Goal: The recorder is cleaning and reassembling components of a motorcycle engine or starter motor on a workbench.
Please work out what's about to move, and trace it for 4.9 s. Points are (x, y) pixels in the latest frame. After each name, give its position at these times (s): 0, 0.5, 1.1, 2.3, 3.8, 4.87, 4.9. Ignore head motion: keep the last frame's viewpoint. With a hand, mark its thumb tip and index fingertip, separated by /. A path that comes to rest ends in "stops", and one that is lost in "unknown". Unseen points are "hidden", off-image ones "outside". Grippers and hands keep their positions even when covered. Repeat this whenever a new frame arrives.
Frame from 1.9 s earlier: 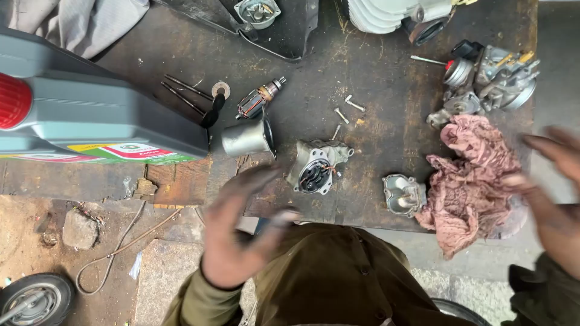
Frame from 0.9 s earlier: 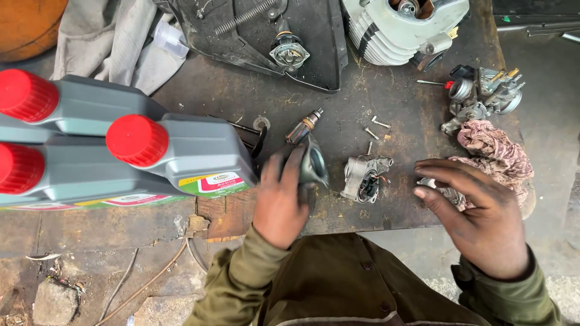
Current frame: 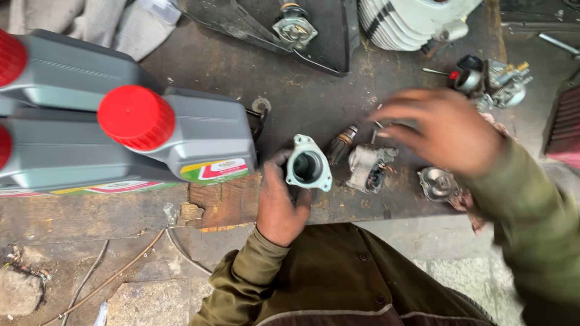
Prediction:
silver cylindrical motor casing: (308, 166) (304, 158) (326, 134) stops
copper-wound motor armature: (342, 145) (335, 152) (364, 131) stops
cast motor end bracket with brush holder: (369, 169) (369, 169) (369, 169) (382, 212) (366, 232) (360, 243) (360, 243)
left hand: (308, 187)/(291, 156) (312, 180)/(280, 152) (311, 214)/(279, 189) (383, 240)/(367, 174) (365, 264)/(366, 197) (362, 268)/(364, 207) (362, 268)/(364, 206)
right hand: (383, 136)/(373, 120) (348, 174)/(330, 151) (375, 131)/(365, 96) (422, 219)/(419, 180) (415, 211)/(408, 198) (381, 239)/(380, 228) (381, 239)/(380, 228)

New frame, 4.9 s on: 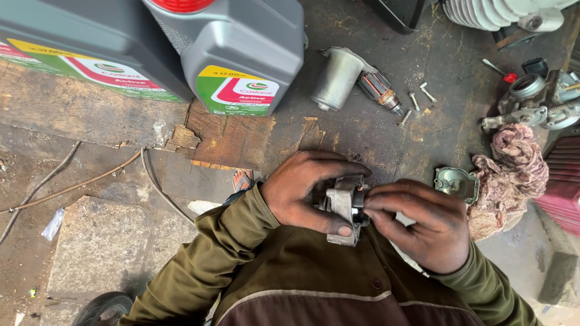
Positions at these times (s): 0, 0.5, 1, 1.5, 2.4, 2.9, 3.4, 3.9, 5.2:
cast motor end bracket with brush holder: (345, 210) (344, 208) (346, 215) (351, 212) (357, 191) (352, 194) (365, 194) (378, 184) (373, 187)
left hand: (341, 236)/(361, 172) (340, 235)/(364, 175) (343, 240)/(367, 183) (350, 235)/(377, 172) (353, 214)/(366, 164) (348, 215)/(366, 168) (359, 220)/(379, 153) (381, 227)/(376, 185) (373, 224)/(385, 186)
right hand: (369, 212)/(373, 200) (368, 213)/(369, 199) (375, 224)/(362, 214) (384, 223)/(371, 212) (376, 215)/(375, 200) (367, 218)/(362, 192) (372, 215)/(371, 194) (375, 210)/(374, 194) (384, 206)/(385, 185)

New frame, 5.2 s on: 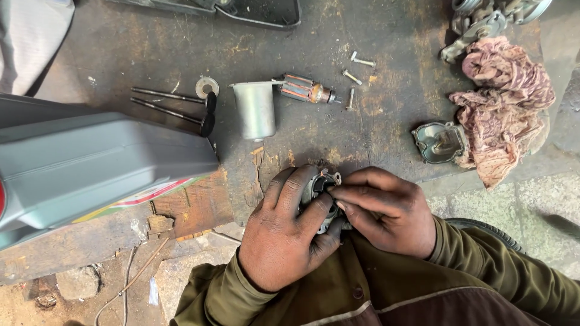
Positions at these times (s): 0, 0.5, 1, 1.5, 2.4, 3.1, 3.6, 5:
cast motor end bracket with brush holder: (324, 195) (325, 197) (326, 198) (325, 199) (321, 200) (326, 206) (322, 203) (321, 192)
left hand: (337, 233)/(329, 193) (335, 232)/(325, 199) (335, 231)/(324, 198) (335, 231)/(323, 200) (332, 234)/(321, 204) (335, 233)/(322, 209) (333, 229)/(316, 205) (328, 228)/(322, 199)
right hand: (346, 206)/(333, 189) (347, 207)/(338, 188) (349, 206)/(341, 196) (343, 215)/(340, 202) (345, 208)/(336, 196) (342, 210)/(334, 200) (335, 204)/(329, 198) (335, 201)/(332, 191)

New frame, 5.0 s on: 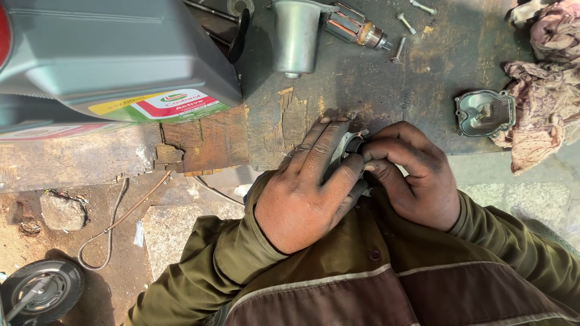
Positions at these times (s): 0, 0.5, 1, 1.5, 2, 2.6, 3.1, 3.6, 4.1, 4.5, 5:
cast motor end bracket with brush holder: (353, 151) (352, 161) (349, 168) (351, 139) (374, 111) (356, 117) (357, 93) (374, 111) (369, 112) stops
left hand: (355, 190)/(357, 156) (354, 192)/(345, 153) (348, 203)/(341, 160) (357, 168)/(365, 88) (356, 147)/(384, 96) (356, 142)/(358, 92) (422, 123)/(476, 72) (363, 141)/(387, 75) (365, 142)/(392, 99) (356, 141)/(395, 106) (355, 145)/(398, 108)
right hand: (365, 164)/(364, 153) (370, 167)/(368, 155) (373, 176)/(370, 152) (369, 143)/(367, 131) (367, 118)/(375, 106) (372, 118)/(372, 107) (413, 104)/(382, 103) (434, 118)/(420, 97) (384, 131)/(384, 107) (372, 132)/(377, 115) (370, 133)/(379, 120)

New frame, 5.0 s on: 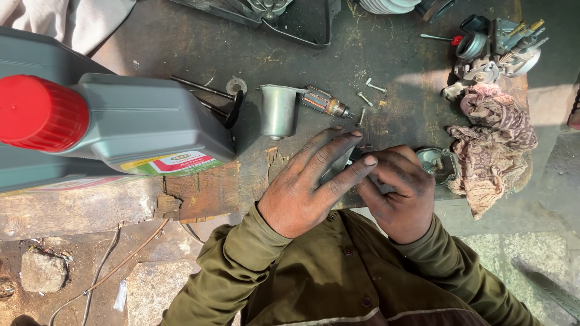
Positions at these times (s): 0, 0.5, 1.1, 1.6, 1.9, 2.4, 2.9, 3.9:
cast motor end bracket with brush holder: (350, 158) (342, 157) (343, 159) (344, 160) (342, 157) (345, 154) (341, 149) (326, 163)
left hand: (344, 186)/(372, 155) (343, 178)/(365, 149) (347, 179)/(369, 154) (348, 181)/(372, 156) (349, 177)/(366, 151) (350, 184)/(360, 154) (333, 183)/(344, 163) (323, 196)/(327, 167)
right hand: (355, 176)/(362, 165) (348, 169)/(358, 156) (357, 171)/(363, 159) (354, 174)/(358, 160) (356, 173)/(356, 161) (356, 174)/(355, 162) (361, 177)/(357, 152) (340, 185)/(337, 160)

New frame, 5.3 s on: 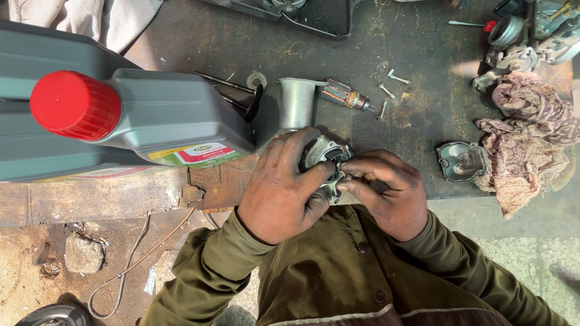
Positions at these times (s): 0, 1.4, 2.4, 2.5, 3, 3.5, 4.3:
cast motor end bracket with brush holder: (328, 164) (325, 165) (327, 160) (326, 160) (329, 154) (327, 150) (333, 146)
left hand: (326, 202)/(331, 167) (322, 203)/(325, 169) (316, 196)/(322, 164) (317, 196)/(323, 164) (321, 190)/(326, 160) (323, 191)/(328, 162) (331, 183)/(333, 156)
right hand: (344, 187)/(347, 165) (339, 180)/(342, 167) (359, 180)/(337, 162) (358, 177)/(337, 162) (362, 171)/(340, 159) (350, 172)/(345, 162) (347, 167)/(345, 160)

